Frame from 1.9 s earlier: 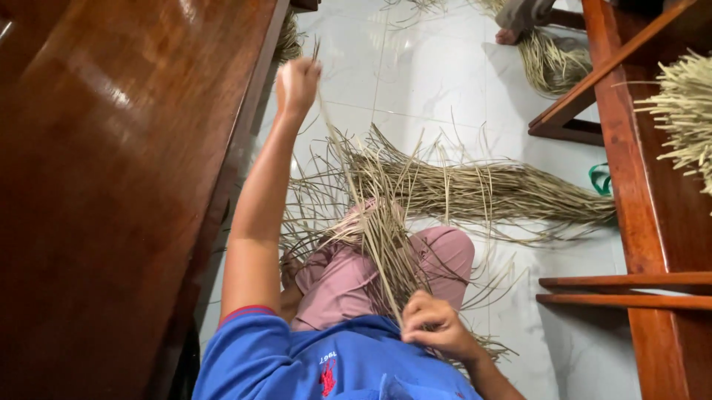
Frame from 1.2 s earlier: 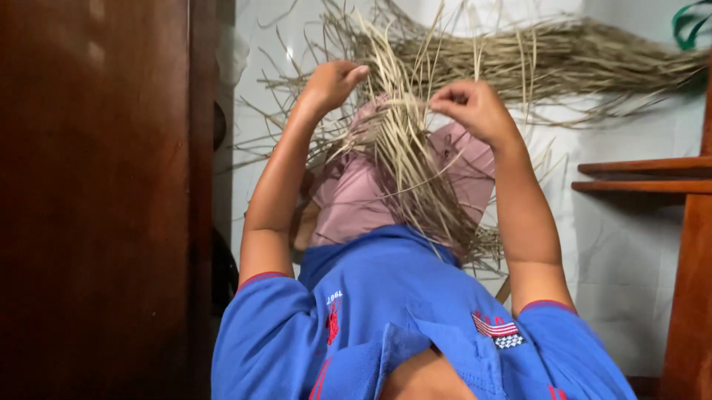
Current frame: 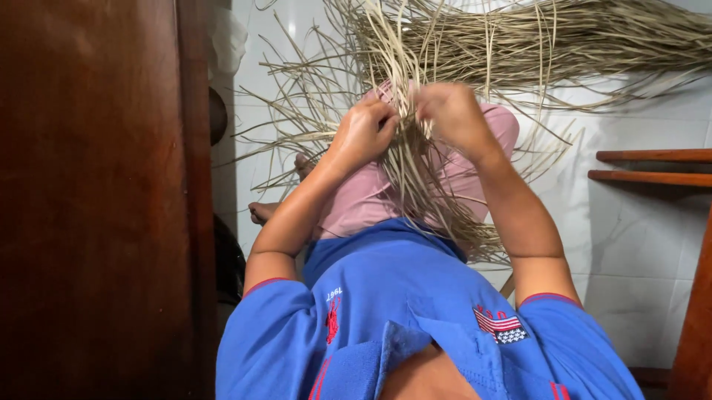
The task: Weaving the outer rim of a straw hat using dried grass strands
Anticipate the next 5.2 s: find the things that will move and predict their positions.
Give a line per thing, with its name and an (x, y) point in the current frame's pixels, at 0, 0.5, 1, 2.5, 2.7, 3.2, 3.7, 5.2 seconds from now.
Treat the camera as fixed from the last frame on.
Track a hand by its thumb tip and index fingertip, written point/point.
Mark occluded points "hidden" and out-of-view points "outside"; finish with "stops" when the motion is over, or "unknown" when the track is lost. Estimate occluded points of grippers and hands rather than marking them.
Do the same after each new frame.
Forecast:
partly woven straw hat with loose strands: (407, 124) (408, 122) (411, 121) (433, 121) (425, 120) (423, 127) (425, 139) (436, 150)
long dried grass strand: (407, 113) (407, 111) (444, 89) (448, 193) (448, 189) (401, 220) (420, 224) hidden
left hand: (396, 121)/(391, 121) (397, 125)/(395, 124) (399, 124)/(400, 123) (414, 125)/(409, 123) (412, 117)/(403, 115) (417, 129)/(402, 130) (399, 109)/(383, 113) (405, 90)/(405, 78)
right hand: (424, 96)/(431, 109) (404, 119)/(416, 109) (402, 120)/(404, 115) (423, 97)/(431, 91) (427, 124)/(435, 124) (414, 154)/(419, 146) (393, 183)/(409, 185) (518, 75)/(524, 73)

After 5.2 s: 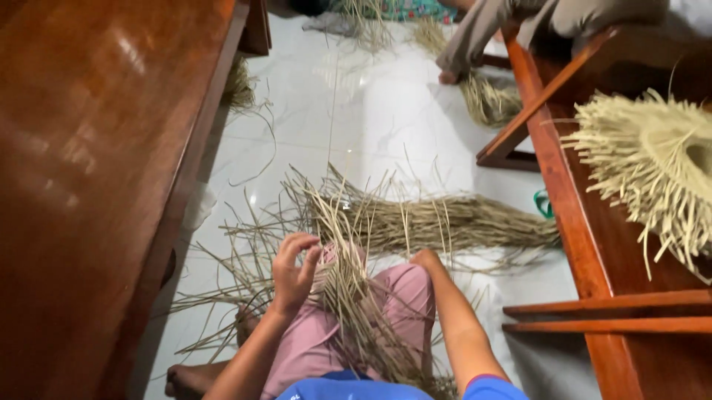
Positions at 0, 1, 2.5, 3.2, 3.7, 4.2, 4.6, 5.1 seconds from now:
long dried grass strand: hidden (459, 238) (470, 285) (371, 285) (402, 315) (242, 355) (395, 249) (392, 291)
left hand: (318, 247)/(319, 240) (284, 244)/(286, 245) (378, 308)/(383, 309) (361, 294)/(359, 292) (374, 306)/(376, 317) (57, 387)/(16, 395) (347, 235)/(360, 234) (381, 254)/(383, 245)
right hand: (412, 262)/(417, 262) (457, 247)/(459, 243) (521, 287)/(519, 276) (374, 288)/(369, 285) (425, 258)/(423, 258) (506, 294)/(506, 289) (461, 243)/(458, 245) (417, 248)/(419, 251)

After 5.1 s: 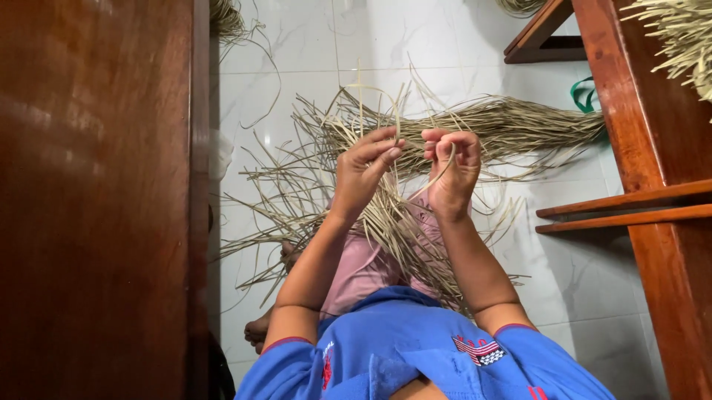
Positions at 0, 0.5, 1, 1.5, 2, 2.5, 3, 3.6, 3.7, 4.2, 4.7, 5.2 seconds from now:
partly woven straw hat with loose strands: (380, 211) (380, 211) (380, 211) (362, 194) (367, 193) (360, 191) (367, 195) (374, 197) (371, 199) (362, 197) (369, 188) (361, 192)
long dried grass strand: (421, 191) (425, 175) (366, 191) (361, 184) (393, 174) (364, 190) (415, 205) (414, 245) (418, 246) (416, 258) hidden hidden
left hand: (402, 153)/(403, 142) (308, 181)/(309, 169) (319, 185)/(310, 166) (352, 187)/(344, 174) (357, 187)/(359, 186) (357, 186)/(357, 186) (362, 192)/(364, 190) (365, 193)/(361, 194) (361, 194)/(357, 192) (363, 186)/(358, 188) (355, 181)/(353, 190) (349, 188)/(346, 195)
right hand: (444, 138)/(447, 141) (573, 115)/(564, 129) (386, 201)/(391, 203) (371, 189)/(372, 183) (425, 159)/(430, 167) (370, 196)/(368, 186) (371, 190)/(370, 189) (376, 96)/(378, 105) (372, 131)/(383, 141) (366, 196)/(372, 198) (371, 226)/(376, 226) (368, 200)/(376, 176)

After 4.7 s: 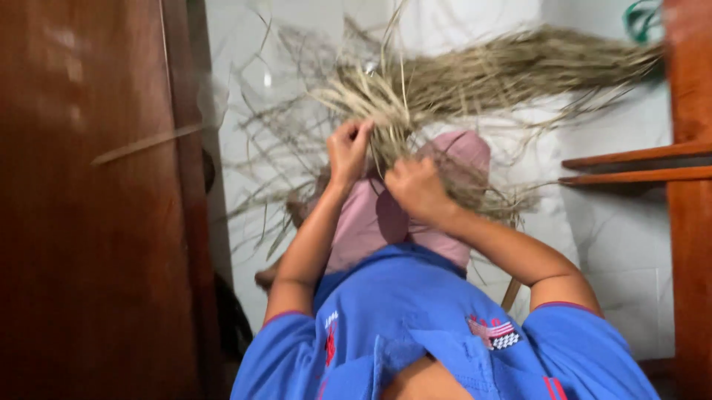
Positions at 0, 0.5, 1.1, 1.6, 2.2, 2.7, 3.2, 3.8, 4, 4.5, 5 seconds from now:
partly woven straw hat with loose strands: (387, 136) (378, 141) (374, 148) (376, 137) (376, 147) (370, 147) (380, 121) (446, 89) (400, 150) (394, 238) (384, 118)
left hand: (371, 125)/(368, 136) (363, 135)/(360, 142) (370, 144)/(371, 139) (371, 132)/(372, 131) (369, 145)/(369, 145) (367, 149)/(361, 145) (358, 118)/(358, 107) (259, 132)/(300, 135) (320, 151)/(378, 156) (348, 127)/(362, 87) (309, 47)/(304, 50)
right hand: (389, 179)/(394, 178) (385, 148)/(396, 120) (381, 144)/(389, 150) (372, 69)/(373, 70) (379, 172)/(377, 159) (386, 136)/(396, 116) (380, 180)/(380, 172) (452, 138)/(440, 145) (404, 184)/(433, 186) (426, 261)/(431, 272) (390, 167)/(376, 171)

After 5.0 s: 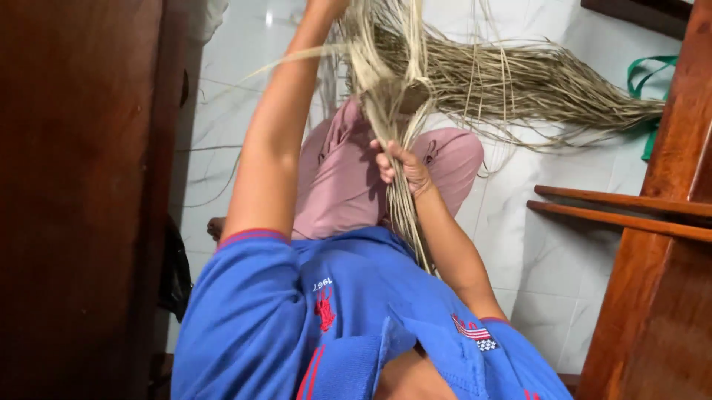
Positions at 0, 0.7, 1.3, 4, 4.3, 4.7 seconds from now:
partly woven straw hat with loose strands: (398, 98) (405, 106) (407, 111) stops
left hand: outside (388, 89)/(372, 115) (399, 95)/(396, 107) (403, 109)/(393, 119) (403, 116)/(410, 103) (401, 118)/(418, 99)
right hand: (392, 149)/(376, 150) (457, 226)/(473, 209) (414, 122)/(418, 111) unknown

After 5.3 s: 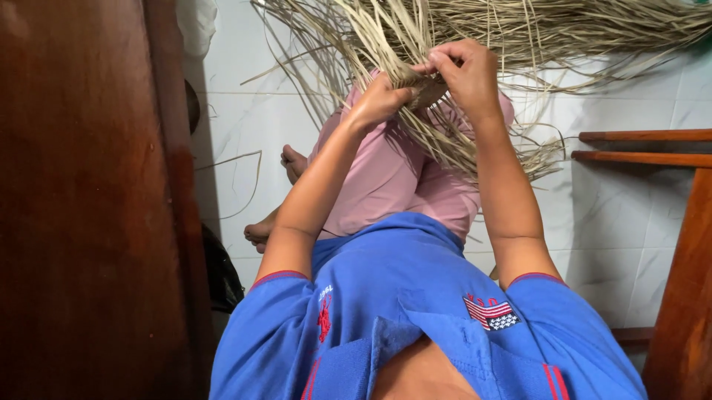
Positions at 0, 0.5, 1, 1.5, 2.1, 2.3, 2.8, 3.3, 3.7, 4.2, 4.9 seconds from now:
partly woven straw hat with loose strands: (418, 87) (420, 84) (438, 93) (439, 91) (428, 94) (426, 96) (428, 94) (418, 86) (410, 89) stops
left hand: (410, 96)/(427, 73) (413, 91)/(427, 67) (436, 102)/(451, 85) (441, 98)/(447, 89) (428, 105)/(426, 88) (427, 107)/(426, 93) (411, 90)/(408, 107) (388, 100)/(381, 94) (373, 77)/(372, 68) (372, 86)/(369, 91) (373, 84)/(367, 84)
right hand: (434, 59)/(435, 56) (515, 108)/(520, 112) (476, 75)/(485, 103) (464, 86)/(469, 82) (465, 77)/(458, 53) (452, 104)/(444, 98) (446, 95)/(444, 99) (436, 85)/(436, 89) (429, 87)/(430, 94) (433, 95)/(422, 81) (431, 88)/(424, 79)

